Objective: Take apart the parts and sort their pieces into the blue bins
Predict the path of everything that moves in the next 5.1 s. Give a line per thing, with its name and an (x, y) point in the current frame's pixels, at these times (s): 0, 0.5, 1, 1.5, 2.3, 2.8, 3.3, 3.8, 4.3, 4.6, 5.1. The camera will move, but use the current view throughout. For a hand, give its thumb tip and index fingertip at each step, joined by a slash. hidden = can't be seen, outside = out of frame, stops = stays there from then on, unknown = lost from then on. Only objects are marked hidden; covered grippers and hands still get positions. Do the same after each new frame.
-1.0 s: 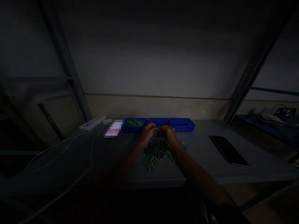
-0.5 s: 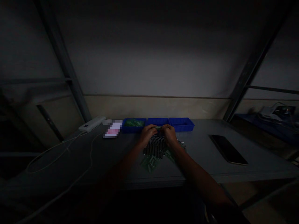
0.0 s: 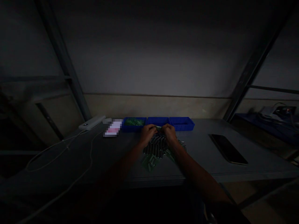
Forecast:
right hand: (164, 129)/(163, 129) (162, 130)/(161, 129) (163, 129)/(167, 123) (162, 127)/(162, 127) (162, 128)/(161, 129) (160, 129)/(158, 129) (160, 128)/(158, 128) (160, 129)/(158, 129) (160, 126)/(159, 128) (160, 127)/(160, 129) (159, 129)/(158, 131)

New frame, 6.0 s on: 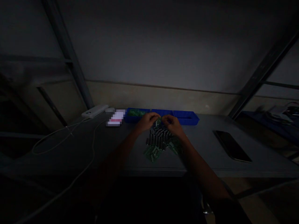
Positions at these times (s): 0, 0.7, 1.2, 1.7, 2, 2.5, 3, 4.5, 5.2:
small green plastic parts bag: (159, 123) (159, 119) (159, 117) stops
left hand: (159, 118)/(161, 119) (157, 116)/(158, 113) (156, 115)/(157, 113) (158, 114)/(155, 113) (158, 114)/(156, 112) (160, 116)/(159, 112) (157, 114)/(157, 112) (159, 114)/(157, 119) (158, 114)/(158, 115)
right hand: (162, 121)/(162, 121) (162, 121)/(162, 120) (163, 118)/(162, 120) (164, 118)/(167, 115) (165, 116)/(169, 114) (168, 115)/(171, 113) (161, 118)/(162, 117) (160, 120)/(160, 120) (160, 118)/(158, 117)

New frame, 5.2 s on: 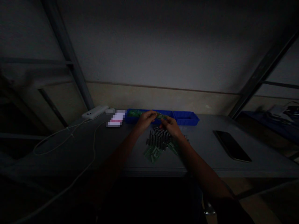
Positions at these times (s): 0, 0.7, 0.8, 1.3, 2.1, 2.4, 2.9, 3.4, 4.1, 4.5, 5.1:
small green plastic parts bag: (160, 117) (143, 112) (144, 114) (142, 113) hidden hidden hidden hidden hidden hidden hidden
small green plastic parts bag: hidden hidden hidden hidden hidden hidden hidden (167, 134) (168, 129) (159, 124) (161, 121)
left hand: (158, 114)/(158, 115) (140, 109)/(139, 107) (142, 112)/(141, 109) (166, 127)/(168, 126) (167, 136)/(167, 136) (169, 138)/(167, 136) (168, 138)/(165, 139) (160, 134)/(159, 134) (163, 120)/(161, 131) (161, 119)/(158, 124) (159, 119)/(158, 121)
right hand: (160, 119)/(158, 118) (167, 118)/(160, 118) (169, 118)/(162, 119) (186, 112)/(177, 113) (178, 118)/(173, 114) unknown

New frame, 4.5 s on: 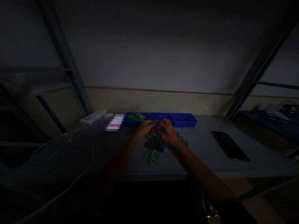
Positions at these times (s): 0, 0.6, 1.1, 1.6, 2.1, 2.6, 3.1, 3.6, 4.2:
small green plastic parts bag: (157, 127) (160, 124) (159, 121) (159, 124) (160, 125) (157, 125) (155, 124) (157, 128) (159, 126)
left hand: (159, 121)/(156, 127) (157, 122)/(156, 124) (157, 119)/(156, 119) (157, 120)/(154, 127) (157, 118)/(156, 125) (156, 120)/(154, 127) (154, 120)/(152, 126) (156, 120)/(155, 126) (158, 119)/(156, 123)
right hand: (158, 129)/(158, 130) (164, 122)/(164, 124) (161, 123)/(161, 120) (161, 122)/(161, 124) (164, 118)/(165, 124) (154, 127)/(161, 128) (154, 128)/(157, 125) (156, 126)/(159, 129) (162, 120)/(163, 125)

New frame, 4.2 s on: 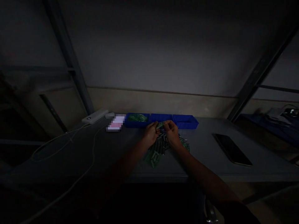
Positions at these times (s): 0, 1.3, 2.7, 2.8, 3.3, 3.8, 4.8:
left hand: (159, 121)/(158, 124) (164, 122)/(164, 121) (162, 124)/(163, 125) (162, 124)/(164, 124) (164, 126)/(165, 126) (163, 125)/(163, 125) (163, 123)/(164, 123)

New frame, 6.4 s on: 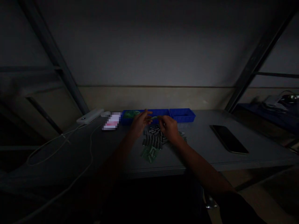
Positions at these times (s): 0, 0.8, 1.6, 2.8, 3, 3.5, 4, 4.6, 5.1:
small green plastic parts bag: (155, 118) (155, 117) (157, 118) (157, 119) (151, 116) (139, 114) (137, 114) hidden hidden
small green plastic parts bag: hidden hidden hidden hidden hidden (177, 141) (177, 141) (175, 135) (158, 119)
left hand: (148, 111)/(151, 113) (149, 113)/(149, 111) (154, 118)/(153, 112) (155, 120)/(153, 119) (148, 114)/(146, 112) (135, 115)/(135, 115) (160, 131)/(164, 132) (176, 137)/(173, 132) (158, 120)/(158, 115)
right hand: (160, 121)/(156, 120) (159, 118)/(162, 116) (161, 118)/(164, 113) (161, 119)/(163, 114) (161, 118)/(163, 114) (168, 114)/(168, 114) (174, 108)/(173, 109) (176, 114)/(174, 118) (159, 120)/(159, 120)

